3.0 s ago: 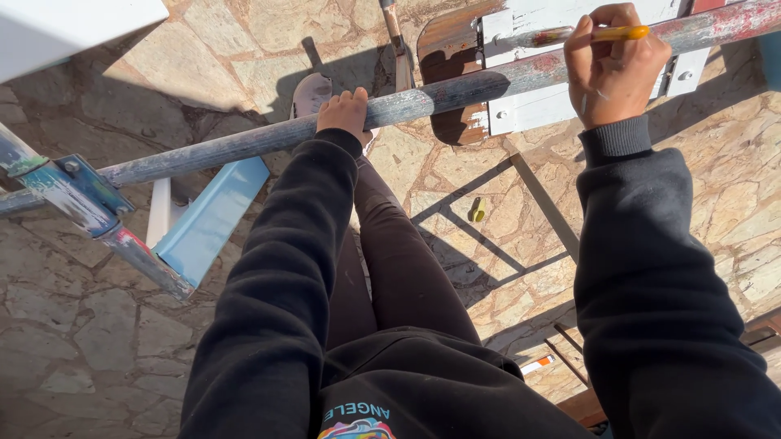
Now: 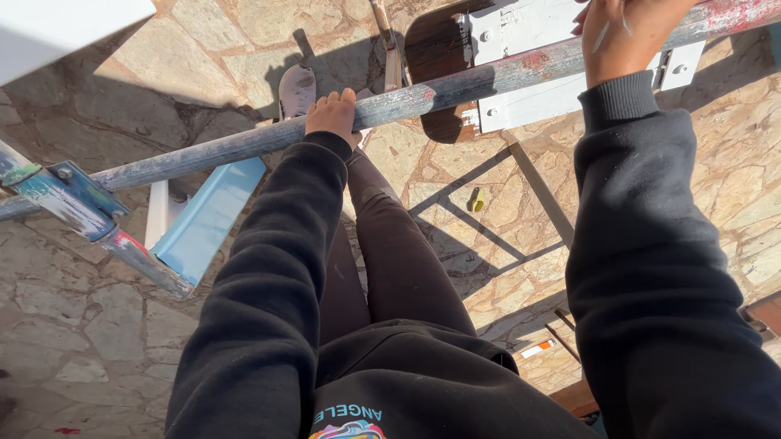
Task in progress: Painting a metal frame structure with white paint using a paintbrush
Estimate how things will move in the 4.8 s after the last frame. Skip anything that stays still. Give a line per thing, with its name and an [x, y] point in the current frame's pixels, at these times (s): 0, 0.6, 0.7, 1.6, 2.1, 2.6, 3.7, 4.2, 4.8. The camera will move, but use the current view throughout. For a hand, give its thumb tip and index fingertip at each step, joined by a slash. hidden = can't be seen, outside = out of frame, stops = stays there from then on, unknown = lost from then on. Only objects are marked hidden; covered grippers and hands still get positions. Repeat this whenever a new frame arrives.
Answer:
paintbrush with yellow and red handle: hidden [551, 16] [563, 9] [507, 31] [611, 11] [486, 19] [475, 197] [554, 395] outside
left hand: [359, 138]/[349, 99] [363, 138]/[350, 98] [364, 138]/[350, 98] [358, 138]/[348, 95] [360, 139]/[351, 100] [362, 138]/[351, 100] [315, 149]/[305, 103] [316, 136]/[311, 80] [364, 211]/[368, 176]

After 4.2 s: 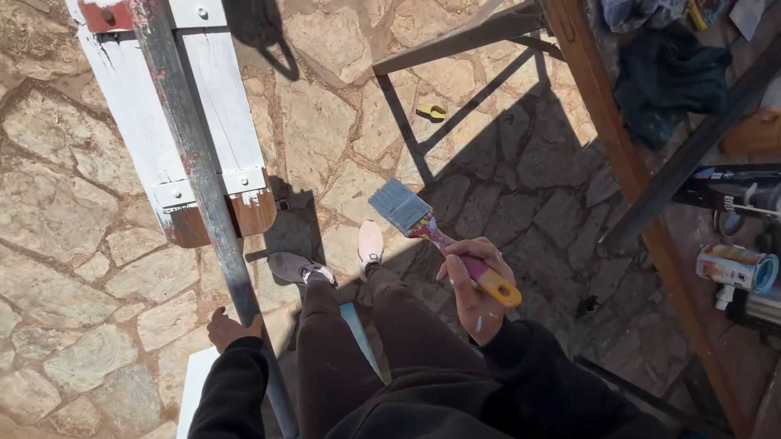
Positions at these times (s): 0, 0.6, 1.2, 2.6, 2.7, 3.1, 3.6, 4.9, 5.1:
paintbrush with yellow and red handle: [439, 240] outside outside [415, 211] [366, 210] [293, 182] [295, 185] [266, 216] [269, 221]
left hand: [262, 312]/[221, 307] [337, 285]/[305, 277] [329, 294]/[298, 289] [288, 329]/[234, 339] [284, 321]/[232, 327] [280, 291]/[266, 301] stops
right hand: [454, 256]/[452, 253] outside outside [445, 208]/[441, 201] [380, 208]/[380, 202] [302, 180]/[302, 178] [303, 182]/[303, 182] [266, 213]/[269, 212] [274, 220]/[277, 220]

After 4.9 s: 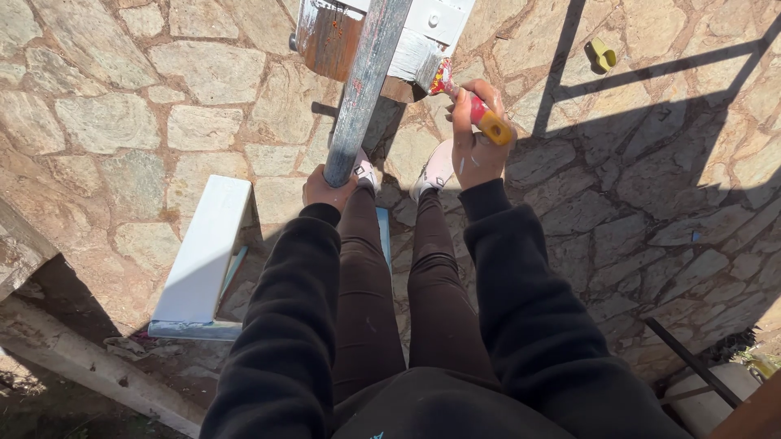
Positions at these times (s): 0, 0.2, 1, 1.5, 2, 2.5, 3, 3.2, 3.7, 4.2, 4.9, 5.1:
paintbrush with yellow and red handle: [458, 94] [466, 107] [491, 112] [443, 116] [457, 129] [473, 138] [481, 129] [485, 149] [441, 134] [435, 130] [416, 125] [391, 162]
right hand: [464, 91]/[461, 90] [477, 110]/[476, 110] [508, 114]/[503, 116] [449, 115]/[446, 114] [460, 135]/[460, 131] [524, 134]/[473, 144] [523, 131]/[489, 135] [499, 161]/[494, 142] [439, 147]/[445, 129] [435, 142]/[439, 128] [413, 135]/[416, 116] [390, 172]/[390, 159]

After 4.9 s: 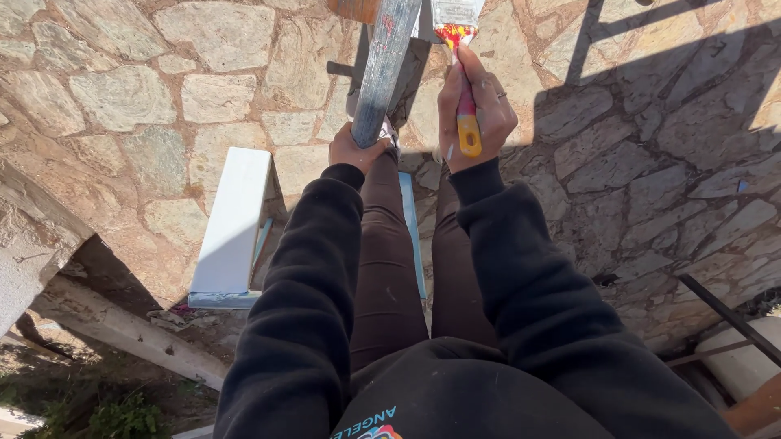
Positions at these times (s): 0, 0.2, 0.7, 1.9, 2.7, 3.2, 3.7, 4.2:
paintbrush with yellow and red handle: [460, 59] [430, 107] [454, 100] [456, 106] [460, 124] [459, 127] [453, 103] hidden
right hand: [457, 71]/[460, 48] [429, 119]/[428, 104] [451, 118]/[451, 96] [462, 115]/[458, 104] [464, 121]/[457, 118] [464, 122]/[461, 113] [464, 96]/[455, 87] outside

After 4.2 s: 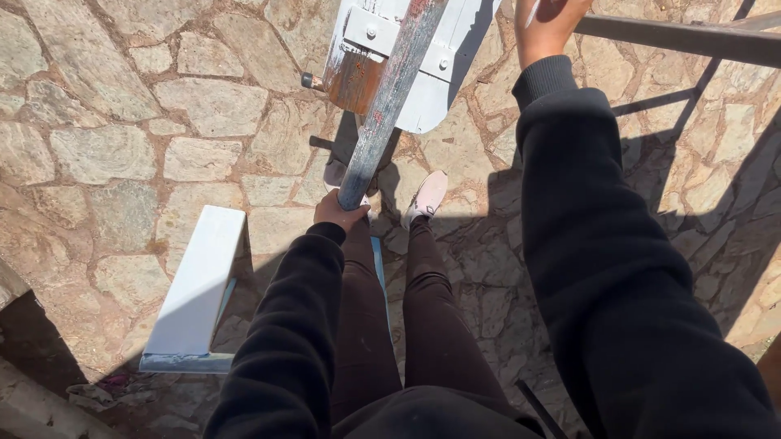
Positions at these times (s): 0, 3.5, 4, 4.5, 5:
paintbrush with yellow and red handle: hidden outside outside [383, 182] [337, 107]
right hand: outside outside outside [393, 195]/[395, 181] [339, 130]/[338, 114]

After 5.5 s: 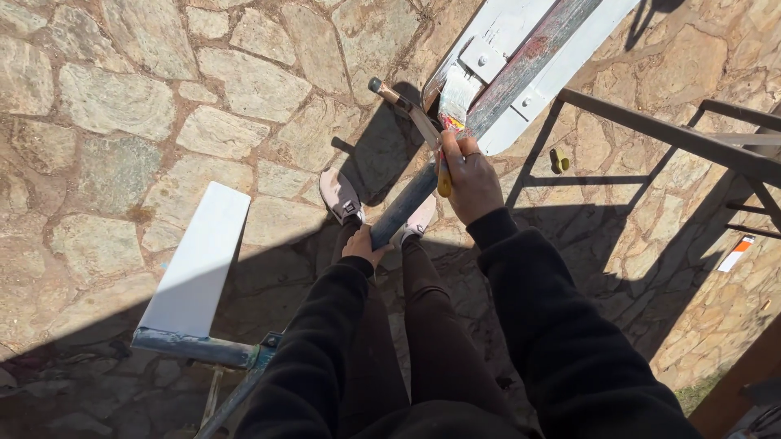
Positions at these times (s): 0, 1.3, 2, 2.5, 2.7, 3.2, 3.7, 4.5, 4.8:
paintbrush with yellow and red handle: [450, 132] [426, 125] [431, 152] [438, 128] [439, 109] [439, 113] [455, 114] [431, 168] [415, 164]
right hand: [441, 152]/[447, 132] [417, 158]/[420, 127] [418, 174]/[425, 147] [425, 132]/[438, 118] [429, 123]/[448, 103] [428, 112]/[441, 119] [447, 113]/[453, 104] [425, 175]/[420, 161] [393, 168]/[412, 156]

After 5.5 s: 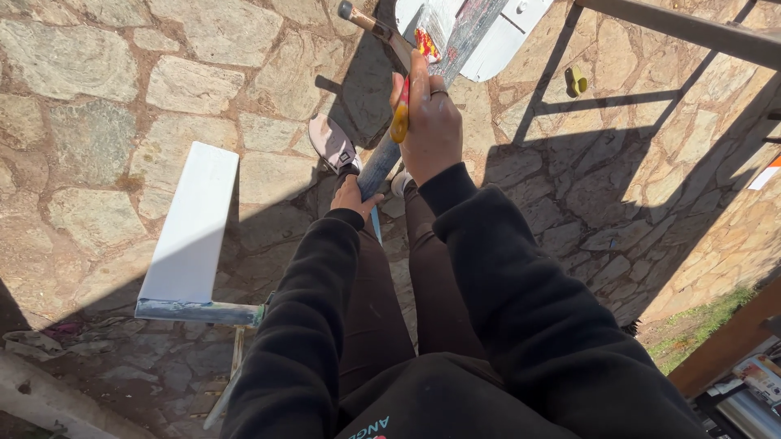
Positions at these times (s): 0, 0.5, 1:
paintbrush with yellow and red handle: [416, 71] [410, 71] [399, 64]
right hand: [412, 110]/[418, 58] [392, 89]/[409, 62] [386, 89]/[395, 59]

